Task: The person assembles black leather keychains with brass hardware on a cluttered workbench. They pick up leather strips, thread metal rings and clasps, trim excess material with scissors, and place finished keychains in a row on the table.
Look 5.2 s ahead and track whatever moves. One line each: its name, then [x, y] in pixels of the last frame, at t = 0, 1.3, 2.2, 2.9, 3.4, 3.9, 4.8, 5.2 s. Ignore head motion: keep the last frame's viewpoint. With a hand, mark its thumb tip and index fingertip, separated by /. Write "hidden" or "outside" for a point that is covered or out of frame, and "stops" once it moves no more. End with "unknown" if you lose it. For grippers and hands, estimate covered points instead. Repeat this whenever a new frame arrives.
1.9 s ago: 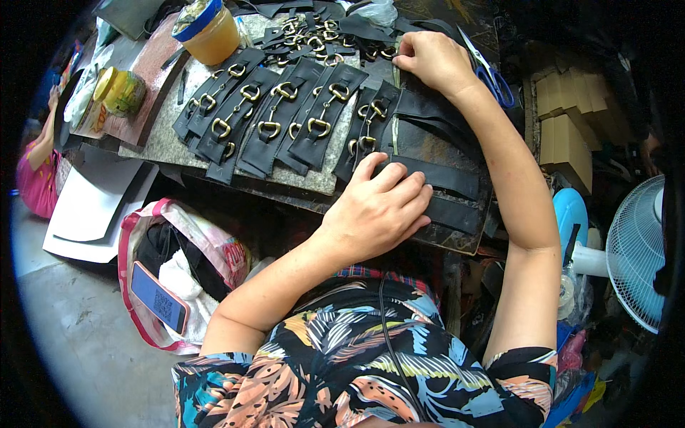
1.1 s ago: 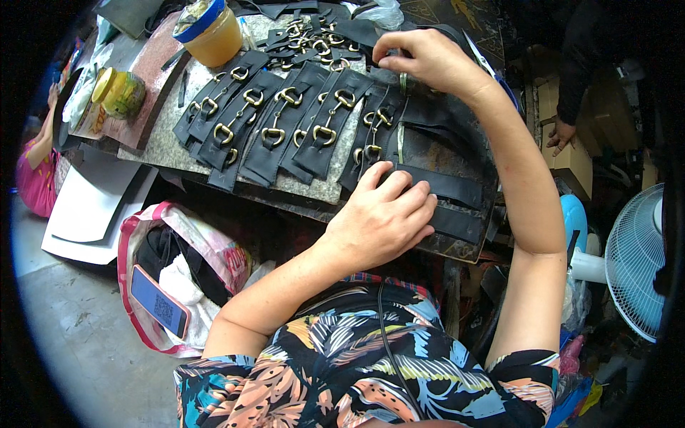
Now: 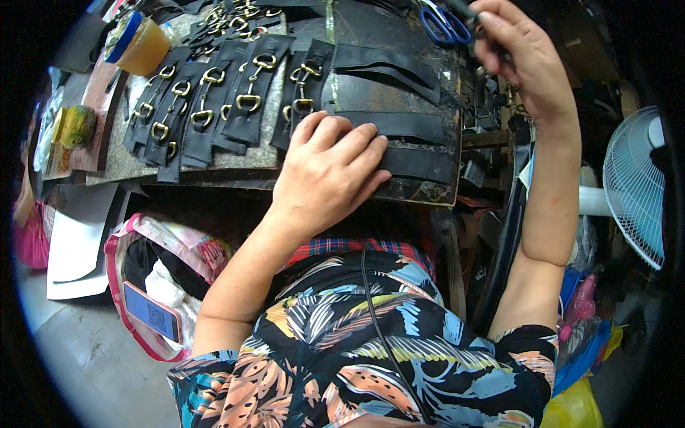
brass horsebit buckle with black tabs: [477, 26] [404, 108] [427, 158] [394, 159] stops
brass horsebit buckle with black tabs: [499, 50] [386, 91] stops
left hand: [380, 173]/[381, 141] [375, 176]/[378, 142] [408, 178]/[428, 129] [369, 161]/[373, 141] [349, 169]/[350, 156] [322, 165]/[330, 144] [343, 175]/[348, 166] [344, 171]/[349, 163]
right hand: [473, 17]/[459, 21] [439, 117]/[433, 106] [448, 157]/[447, 136] [434, 162]/[435, 152] [432, 168]/[436, 153] [450, 166]/[448, 147] [438, 170]/[441, 158] [439, 167]/[445, 158]

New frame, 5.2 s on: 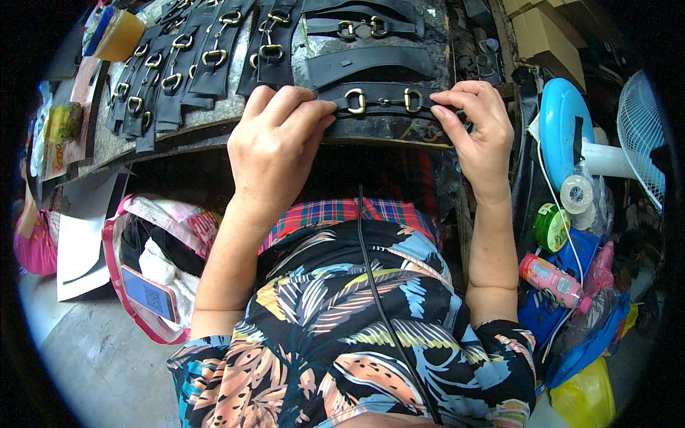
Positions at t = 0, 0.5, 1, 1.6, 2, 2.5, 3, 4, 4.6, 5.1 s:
brass horsebit buckle with black tabs: [384, 102] [391, 101] [389, 104] [385, 123] stops
black leather strip: [383, 97] [383, 98] [383, 98] [383, 98] [383, 98] [381, 97] [380, 77] [375, 76] [367, 67] [428, 88]
blue-handled scissors: outside outside outside outside outside outside [404, 181] [405, 173] [406, 178] [516, 104]
left hand: [325, 117]/[328, 106] [325, 115]/[328, 106] [323, 114]/[329, 107] [328, 132]/[331, 121] [328, 80]/[328, 68] [327, 104]/[328, 79] [330, 82]/[324, 66] [332, 72]/[334, 66] [326, 74]/[324, 61] [395, 126]/[382, 72]
right hand: [434, 109]/[439, 97] [442, 104]/[443, 96] [442, 112]/[443, 103] [442, 97]/[442, 85] outside outside [427, 229]/[404, 212] [406, 234]/[405, 210] [431, 237]/[411, 216] [423, 172]/[458, 130]

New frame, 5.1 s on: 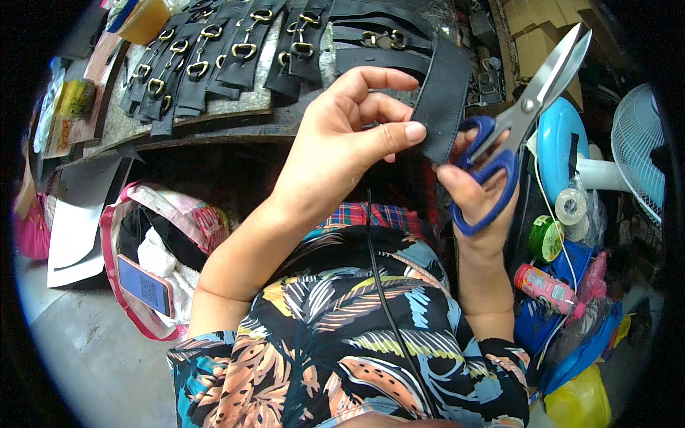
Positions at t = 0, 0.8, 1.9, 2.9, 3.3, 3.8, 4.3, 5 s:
black leather strip: [443, 98] [418, 131] [361, 100] [359, 104] [361, 107] [362, 94] [396, 117] [359, 116]
blue-handled scissors: [520, 116] [526, 122] [420, 178] [415, 175] [417, 178] [455, 172] [521, 113] [418, 185]
left hand: [415, 130]/[403, 81] [406, 131]/[405, 115] [364, 82]/[360, 80] [364, 76]/[367, 88] [366, 81]/[370, 92] [359, 75]/[365, 71] [357, 92]/[329, 44] [356, 100]/[355, 100]
right hand: [436, 174]/[467, 139] [448, 182]/[473, 138] [444, 229]/[427, 213] [431, 230]/[423, 212] [420, 236]/[423, 214] [470, 229]/[459, 202] [450, 160]/[462, 131] [433, 243]/[426, 208]

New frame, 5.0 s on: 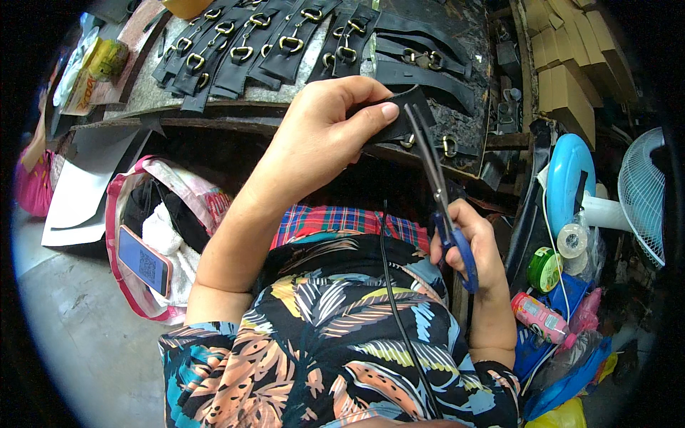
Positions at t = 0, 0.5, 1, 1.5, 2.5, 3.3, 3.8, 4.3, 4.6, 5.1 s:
black leather strip: [393, 126] [383, 138] [385, 119] [386, 126] [381, 129] [432, 118] [425, 119] stops
blue-handled scissors: [441, 199] [484, 178] [448, 200] [450, 199] [445, 193] [475, 88] [479, 75] [475, 75] [521, 52] [505, 128]
left hand: [393, 111]/[390, 111] [404, 112]/[409, 104] [393, 102]/[395, 90] [397, 107]/[399, 95] [390, 102]/[391, 102] [393, 101]/[398, 88] [397, 70]/[395, 66] [379, 72]/[395, 53] [391, 67]/[399, 49] [399, 74]/[405, 62]
right hand: [446, 256]/[438, 224] [484, 251]/[459, 210] [446, 257]/[447, 232] [446, 253]/[452, 233] [438, 238]/[457, 227] [466, 121]/[490, 108] [463, 97]/[482, 82] [466, 97]/[486, 78] [482, 84]/[502, 62] [484, 189]/[488, 156]

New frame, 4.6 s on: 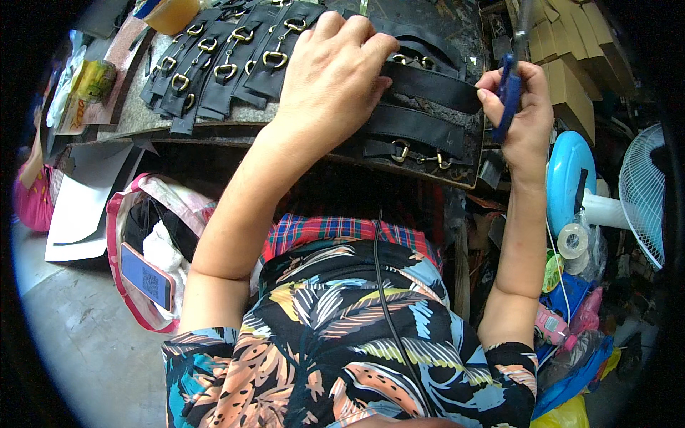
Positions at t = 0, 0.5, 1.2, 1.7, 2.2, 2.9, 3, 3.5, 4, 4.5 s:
black leather strip: [427, 85] [405, 85] [414, 97] [412, 98] [415, 101] [434, 161] [431, 167] [387, 132] [440, 169] [409, 98]
blue-handled scissors: [517, 53] [501, 137] [445, 197] [446, 197] [444, 199] [560, 123] [558, 124] [451, 183] [506, 155] [490, 187]
left hand: [381, 75]/[389, 56] [388, 85]/[394, 71] [394, 97]/[401, 60] [395, 97]/[402, 67] [397, 104]/[408, 68] [374, 152]/[386, 115] [374, 161]/[390, 125] [393, 135]/[395, 133] [423, 164]/[426, 144] [382, 102]/[377, 106]
right hand: [477, 89]/[497, 65] [478, 204]/[484, 166] [450, 249]/[442, 229] [437, 245]/[445, 230] [435, 243]/[445, 234] [495, 167]/[511, 138] [485, 168]/[505, 139] [438, 244]/[449, 209] [442, 210]/[473, 169] [466, 255]/[472, 208]

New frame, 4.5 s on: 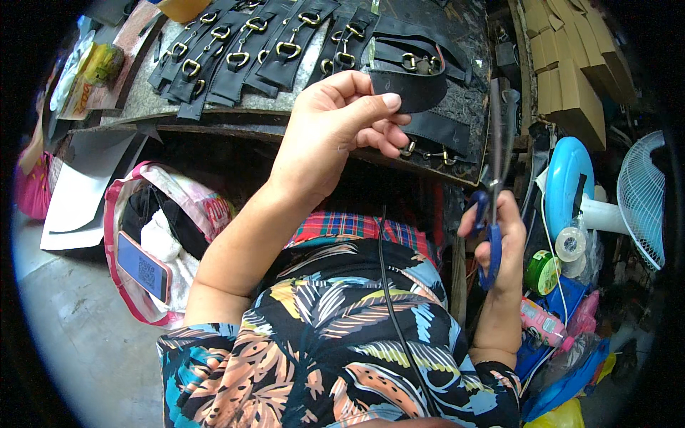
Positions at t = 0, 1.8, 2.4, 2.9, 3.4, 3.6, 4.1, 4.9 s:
black leather strip: [421, 93] [434, 109] [437, 107] [432, 107] [385, 74] [278, 63] [386, 126] [428, 94]
blue-handled scissors: [493, 185] [452, 202] [443, 203] [440, 203] [489, 176] [513, 75] [480, 55] [480, 55]
left hand: [393, 96]/[387, 101] [401, 100]/[411, 108] [406, 102]/[413, 113] [410, 111]/[412, 121] [305, 65]/[324, 48] [245, 64]/[285, 30] [380, 127]/[383, 111] [380, 89]/[390, 76]
right hand: [470, 250]/[475, 206] [448, 253]/[446, 235] [427, 253]/[435, 240] [420, 250]/[432, 239] [476, 225]/[486, 208] [499, 97]/[510, 101] [455, 78]/[461, 61] [467, 106]/[485, 109]

